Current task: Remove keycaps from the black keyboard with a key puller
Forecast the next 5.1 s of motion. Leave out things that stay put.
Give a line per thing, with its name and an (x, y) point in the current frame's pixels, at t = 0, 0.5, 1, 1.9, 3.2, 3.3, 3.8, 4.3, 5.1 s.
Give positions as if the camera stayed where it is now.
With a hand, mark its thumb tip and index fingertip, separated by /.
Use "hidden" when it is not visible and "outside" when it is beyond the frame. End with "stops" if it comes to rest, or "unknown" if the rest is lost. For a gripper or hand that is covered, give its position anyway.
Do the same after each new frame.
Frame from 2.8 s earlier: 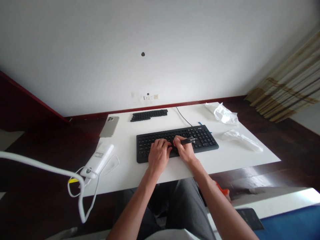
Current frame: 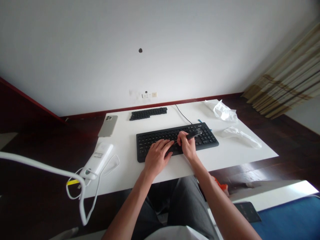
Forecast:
black key puller: (191, 136) (188, 137) (188, 136) (182, 129) (180, 145) (179, 145) (181, 145) (185, 144) (194, 146)
left hand: (171, 152)/(175, 142) (168, 148)/(170, 146) (168, 150)/(167, 141) (173, 155)/(170, 144) (181, 157)/(175, 141) (180, 158)/(176, 142) (179, 158)/(176, 141) (179, 157)/(174, 140) (172, 146)/(173, 143)
right hand: (180, 132)/(180, 141) (178, 132)/(180, 141) (176, 135)/(175, 136) (171, 137)/(174, 141) (168, 141)/(174, 150) (168, 140)/(174, 150) (170, 139)/(175, 149) (175, 137)/(178, 147) (184, 134)/(183, 143)

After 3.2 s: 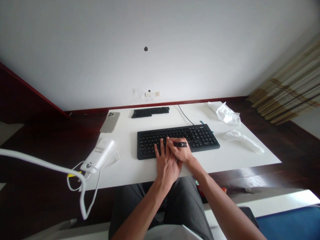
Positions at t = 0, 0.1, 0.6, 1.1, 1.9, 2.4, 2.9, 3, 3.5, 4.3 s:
black key puller: (180, 145) (180, 145) (182, 145) (186, 144) (195, 147) (192, 146) stops
small black keycap: hidden hidden hidden hidden (169, 145) (155, 117) (153, 117) (154, 118) (154, 116) (153, 115)
left hand: (180, 157)/(175, 141) (180, 157)/(177, 141) (178, 157)/(176, 140) (179, 157)/(175, 139) (172, 145)/(173, 142) (155, 118)/(156, 117) (154, 119)/(154, 115) stops
right hand: (169, 140)/(174, 149) (169, 139)/(174, 149) (171, 138)/(175, 148) (176, 136)/(178, 147) (185, 134)/(183, 143) (182, 135)/(184, 144) (180, 134)/(182, 144) stops

